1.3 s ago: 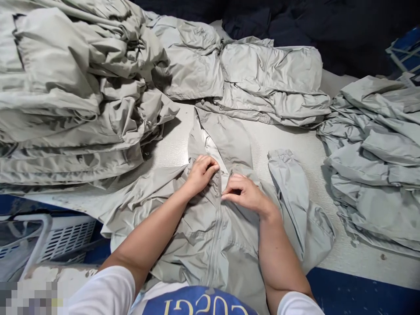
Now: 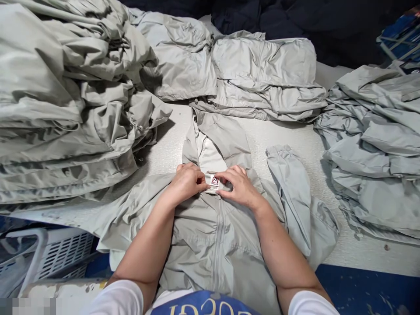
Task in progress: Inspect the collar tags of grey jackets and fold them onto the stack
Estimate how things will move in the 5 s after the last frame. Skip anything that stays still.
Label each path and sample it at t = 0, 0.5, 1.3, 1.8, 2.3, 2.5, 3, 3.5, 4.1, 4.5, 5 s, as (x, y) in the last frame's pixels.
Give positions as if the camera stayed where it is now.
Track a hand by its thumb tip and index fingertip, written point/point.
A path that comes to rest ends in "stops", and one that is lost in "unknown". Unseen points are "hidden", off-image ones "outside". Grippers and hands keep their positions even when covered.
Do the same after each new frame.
left hand: (208, 185)/(202, 187) (206, 183)/(212, 178) (213, 174)/(212, 179) (216, 176)/(211, 183) (209, 183)/(209, 181) (212, 180)/(211, 180) (217, 184)/(213, 184) (217, 179)/(214, 180) (217, 178)/(216, 180) (226, 169)/(222, 166) (234, 191)/(222, 167)
right hand: (217, 189)/(214, 178) (215, 187)/(213, 173) (221, 176)/(220, 179) (217, 177)/(222, 182) (229, 182)/(229, 171) (236, 184)/(233, 178) (240, 185)/(234, 183) (236, 177)/(231, 176) (228, 173)/(224, 171) (227, 167)/(227, 167) (230, 165)/(227, 161)

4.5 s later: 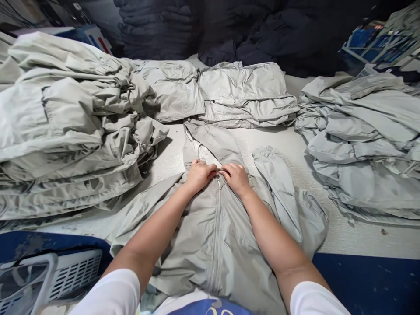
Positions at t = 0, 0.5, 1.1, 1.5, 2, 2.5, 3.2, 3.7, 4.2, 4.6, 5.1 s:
grey hooded zip jacket: (217, 226) (219, 231) (222, 232) (223, 223) (221, 198) (220, 192) (216, 189) (215, 194) (221, 192) (223, 196) (213, 211)
left hand: (217, 172)/(215, 171) (227, 191)/(215, 172) (227, 191)/(213, 171) (224, 192)/(213, 174) (209, 174)/(202, 161) (212, 153)/(206, 142) (207, 165)/(207, 150) (201, 212)/(204, 190) (213, 213)/(214, 193) (213, 215)/(213, 194) unknown
right hand: (219, 171)/(219, 171) (221, 168)/(218, 166) (222, 179)/(221, 180) (219, 168)/(218, 163) (212, 171)/(213, 158) (216, 151)/(218, 143) (214, 152)/(215, 144) (261, 165)/(256, 156) (279, 157)/(279, 152) (280, 143)/(279, 141) (229, 204)/(220, 188)

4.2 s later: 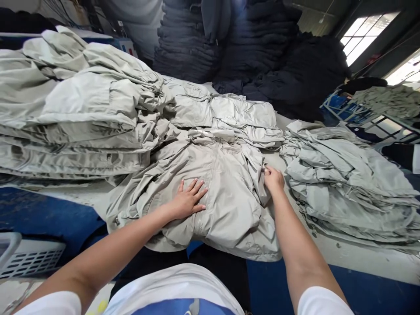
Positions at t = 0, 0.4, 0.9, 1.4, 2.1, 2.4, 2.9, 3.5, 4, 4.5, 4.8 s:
grey hooded zip jacket: (213, 191) (215, 194) (207, 199) (207, 195) (205, 193) (208, 190) (210, 193) (209, 192) (213, 198) (224, 199) (217, 199)
right hand: (264, 170)/(265, 167) (265, 158)/(265, 158) (221, 193)/(216, 182) (234, 188)/(235, 179) (217, 186)/(218, 176) (204, 185)/(204, 174) (203, 189)/(204, 177) (205, 190)/(204, 179) (195, 198)/(193, 184) (224, 193)/(214, 190) (262, 193)/(252, 188)

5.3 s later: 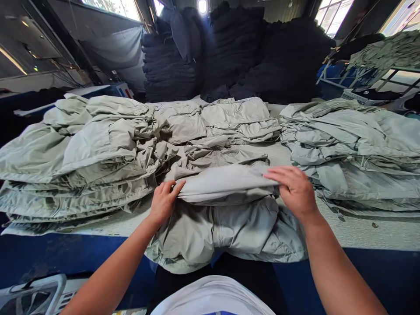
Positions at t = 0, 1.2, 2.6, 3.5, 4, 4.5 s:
grey hooded zip jacket: (223, 201) (220, 205) (218, 203) (210, 193) (154, 96) (15, 61)
left hand: (173, 195)/(184, 182) (198, 196)/(198, 182) (196, 202)/(195, 188) (190, 160)/(192, 161) unknown
right hand: (276, 184)/(259, 175) (239, 181)/(238, 176) (242, 184)/(249, 171) (236, 164)/(235, 163) (201, 65)/(209, 66) outside/(74, 4)

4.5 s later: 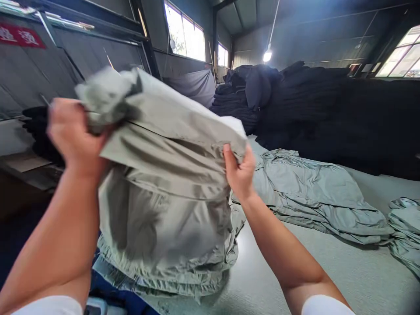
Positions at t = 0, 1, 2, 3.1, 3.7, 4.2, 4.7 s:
grey hooded zip jacket: (167, 175) (184, 212) (161, 181) stops
left hand: (132, 127)/(124, 125) (194, 174)/(193, 168) (258, 262)/(262, 250) (263, 302)/(264, 281) outside outside unknown

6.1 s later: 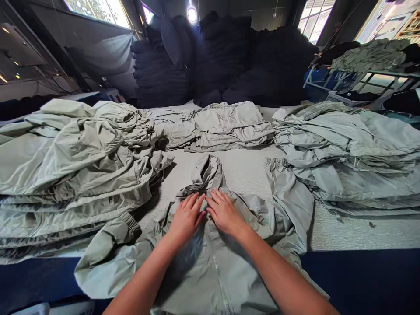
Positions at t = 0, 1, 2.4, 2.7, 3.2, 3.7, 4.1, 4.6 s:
grey hooded zip jacket: (213, 254) (214, 242) (213, 238) (214, 243) (216, 249) (217, 248) (216, 235) (217, 225)
left hand: (200, 210)/(200, 196) (197, 196)/(205, 188) (184, 186)/(189, 189) (192, 189)/(188, 204) (195, 205)/(202, 198) (188, 217)/(187, 201) (189, 194)/(188, 187) (201, 187)/(200, 176)
right hand: (211, 208)/(208, 198) (208, 188)/(207, 186) (201, 214)/(201, 214) (206, 200)/(206, 203) (217, 197)/(212, 196) (223, 210)/(218, 198) (223, 194)/(228, 182) (221, 177)/(223, 178)

